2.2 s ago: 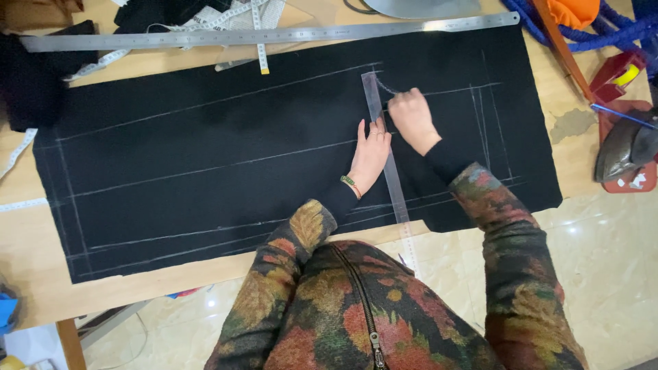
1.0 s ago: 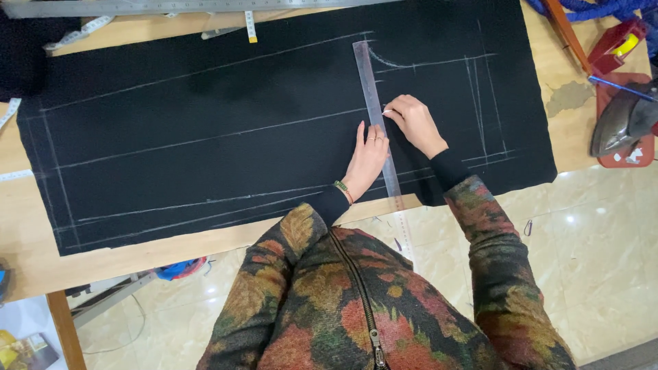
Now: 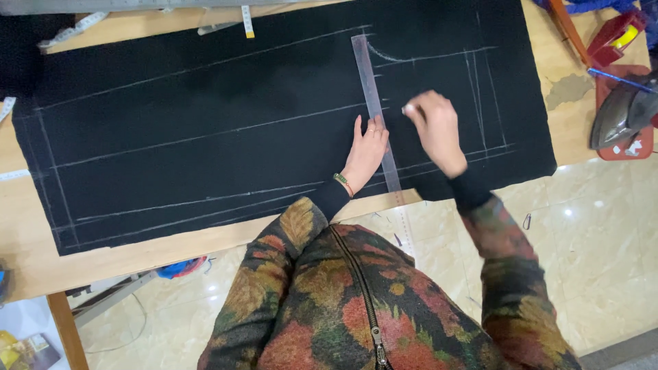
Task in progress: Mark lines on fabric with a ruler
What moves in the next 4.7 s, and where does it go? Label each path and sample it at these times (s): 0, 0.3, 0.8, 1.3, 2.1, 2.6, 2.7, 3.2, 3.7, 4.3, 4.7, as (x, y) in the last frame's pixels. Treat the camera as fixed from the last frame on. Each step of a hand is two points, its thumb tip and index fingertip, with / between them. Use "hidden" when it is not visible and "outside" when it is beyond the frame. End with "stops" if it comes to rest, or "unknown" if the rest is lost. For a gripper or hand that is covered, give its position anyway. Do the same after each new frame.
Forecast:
clear plastic ruler: (383, 147) (386, 139) (362, 96) (99, 130) (126, 221) (130, 216) (130, 216) (129, 219) (120, 220) (127, 221) (138, 217)
white tailor's chalk: (405, 110) (417, 200) (385, 200) (284, 174) (179, 164) (171, 162) (171, 163) (158, 151) (105, 117) (117, 82) (123, 77)
left hand: (388, 149)/(382, 129) (390, 143)/(380, 124) (373, 122)/(346, 95) (53, 135)/(53, 118) (105, 199)/(105, 210) (110, 194)/(109, 205) (111, 194)/(110, 204) (111, 194)/(110, 207) (111, 196)/(106, 208) (122, 123)/(123, 109) (136, 112)/(130, 87)
right hand: (405, 107)/(409, 111) (413, 201)/(415, 203) (384, 199)/(385, 198) (284, 171)/(281, 168) (178, 164)/(177, 159) (170, 163)/(169, 159) (169, 161)/(167, 158) (158, 151)/(153, 150) (106, 122)/(111, 122) (119, 84)/(113, 84) (121, 73)/(120, 76)

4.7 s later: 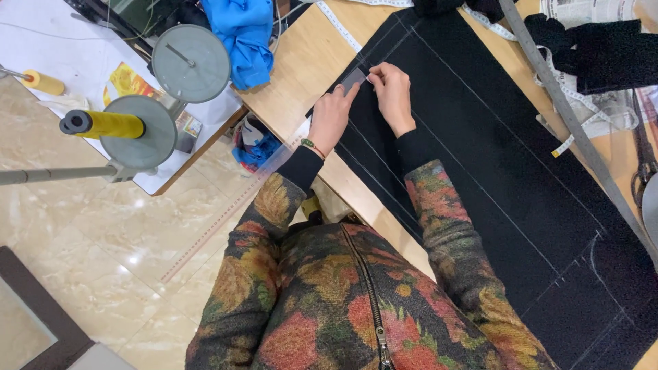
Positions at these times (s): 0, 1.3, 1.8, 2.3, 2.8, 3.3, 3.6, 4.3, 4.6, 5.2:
clear plastic ruler: (264, 172) (260, 175) (270, 157) (398, 203) (433, 204) (415, 216) (424, 221) stops
long steel ruler: (577, 132) (577, 132) (577, 132) (577, 132) (573, 141) (601, 158) (639, 172) (485, 211) (488, 219) (477, 214)
white tailor's chalk: (370, 77) (375, 161) (478, 193) (601, 200) (612, 197) (631, 196) outside (543, 268) (535, 268) (547, 276)
left hand: (343, 100)/(357, 81) (344, 104)/(349, 83) (362, 105)/(352, 88) (483, 290)/(511, 280) (500, 316)/(518, 311) (499, 315)/(517, 307) (518, 296)/(524, 285) (405, 124)/(381, 106) (410, 128)/(381, 103) (410, 127)/(381, 93)
right hand: (371, 74)/(369, 75) (375, 162)/(372, 155) (478, 198)/(481, 189) (601, 197)/(604, 202) (613, 194)/(613, 201) (634, 192)/(632, 199) outside (543, 267)/(542, 267) (535, 268)/(535, 270) (552, 276)/(551, 278)

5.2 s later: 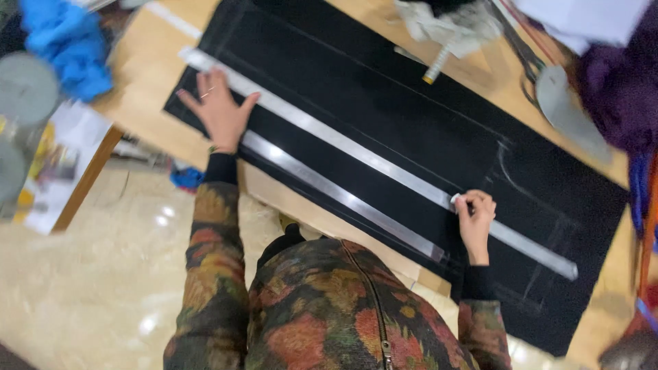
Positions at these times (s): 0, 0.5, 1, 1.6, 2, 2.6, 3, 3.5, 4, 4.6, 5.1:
long steel ruler: (372, 161) (378, 156) (380, 157) (366, 155) (355, 153) (363, 150) (354, 147) (365, 148) (376, 154) (392, 160) (398, 164)
white tailor's chalk: (455, 199) (511, 227) (519, 227) (382, 115) (246, 73) (211, 58) (353, 129) (325, 117) (429, 168) (447, 184) (452, 184)
left hand: (260, 93)/(219, 70) (259, 91)/(221, 70) (260, 92)/(221, 70) (258, 98)/(218, 73) (255, 95)/(217, 74) (262, 96)/(221, 74) (260, 93)/(221, 71) (368, 185)/(357, 149) (391, 193)/(377, 165) (441, 230)/(432, 192) (453, 242)/(456, 206)
right hand: (460, 198)/(460, 201) (515, 226)/(513, 229) (523, 228)/(522, 228) (385, 119)/(384, 113) (245, 70)/(245, 64) (211, 54)/(213, 56) (349, 126)/(347, 127) (323, 115)/(322, 113) (428, 166)/(429, 169) (447, 186)/(448, 189) (450, 182)/(450, 181)

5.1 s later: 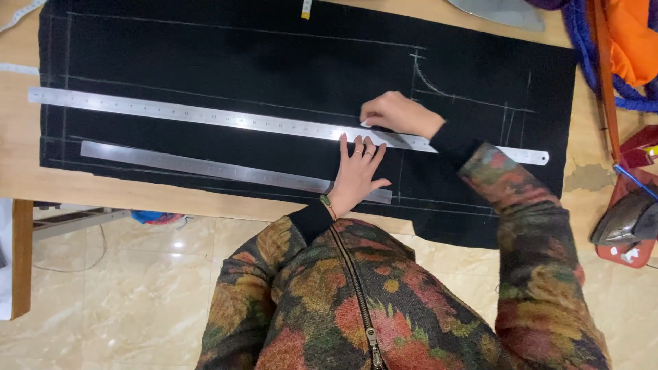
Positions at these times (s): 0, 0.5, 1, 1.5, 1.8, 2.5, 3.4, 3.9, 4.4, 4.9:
clear plastic ruler: (234, 173) (234, 173) (234, 173) (234, 173) (231, 176) (128, 179) (65, 191) (67, 193) (66, 188) (102, 188)
long steel ruler: (291, 126) (293, 127) (296, 127) (298, 79) (405, 2) (377, 2) outside stops
white tailor's chalk: (366, 124) (423, 130) (399, 151) (393, 93) (451, 40) (401, 20) (112, 97) (46, 82) (38, 65) (51, 21)
left hand: (392, 183)/(382, 145) (390, 180)/(383, 144) (358, 147)/(347, 124) (333, 136)/(317, 110) (277, 191)/(258, 170) (115, 164)/(105, 163) (44, 167)/(35, 167) (49, 169)/(39, 170) (62, 127)/(57, 104) (88, 74)/(82, 41)
right hand: (363, 123)/(363, 122) (430, 137)/(432, 140) (397, 151)/(401, 146) (395, 92)/(397, 91) (453, 37)/(455, 38) (402, 10)/(406, 18) (111, 96)/(113, 94) (44, 79)/(48, 80) (35, 62)/(41, 64) (51, 16)/(49, 18)

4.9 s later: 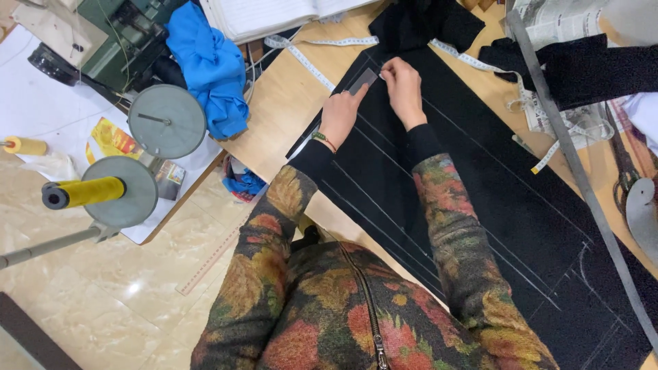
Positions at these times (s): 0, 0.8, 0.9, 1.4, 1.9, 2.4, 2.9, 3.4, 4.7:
clear plastic ruler: (278, 178) (277, 180) (277, 182) (278, 182) (278, 183) (277, 183) (277, 184) (278, 181) (463, 183)
white tailor's chalk: (382, 74) (375, 144) (362, 150) (312, 155) (312, 159) (309, 161) (321, 164) (365, 228) (547, 251)
left hand: (348, 102)/(366, 82) (333, 122)/(339, 117) (318, 141)/(322, 139) (296, 174)/(299, 164) (296, 181)/(299, 167) (296, 182)/(299, 168) (298, 181)/(301, 165) (287, 182)/(268, 173) (470, 206)/(471, 203)
right hand: (385, 71)/(384, 73) (374, 144)/(374, 134) (361, 150)/(361, 144) (312, 157)/(309, 150) (311, 161)/(308, 154) (309, 163)/(308, 158) (325, 174)/(320, 171) (366, 231)/(363, 221) (548, 249)/(551, 246)

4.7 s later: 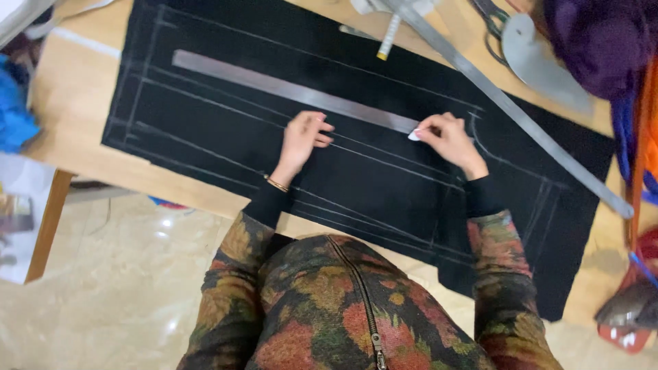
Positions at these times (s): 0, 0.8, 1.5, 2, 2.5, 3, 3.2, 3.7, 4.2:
clear plastic ruler: (314, 99) (297, 82) (305, 116) (306, 139) (305, 142) (301, 147) (289, 151) (110, 138) (112, 166)
long steel ruler: (452, 56) (449, 58) (447, 60) (446, 58) (444, 51) (431, 39) (427, 25) stops
white tailor's chalk: (414, 136) (483, 95) (486, 98) (489, 105) (482, 101) (469, 100) (382, 166) (214, 205) (217, 192)
left hand: (319, 119)/(324, 116) (307, 86)/(288, 72) (318, 119)/(299, 112) (320, 138)/(308, 128) (318, 136)/(308, 131) (319, 154)/(304, 146) (318, 161)/(303, 150) (131, 151)/(147, 138) (110, 164)/(109, 184)
right hand: (414, 134)/(416, 129) (485, 90)/(486, 97) (486, 90)/(491, 96) (487, 99)/(496, 105) (486, 93)/(488, 101) (474, 92)/(477, 94) (384, 159)/(383, 162) (214, 198)/(214, 199) (217, 187)/(221, 189)

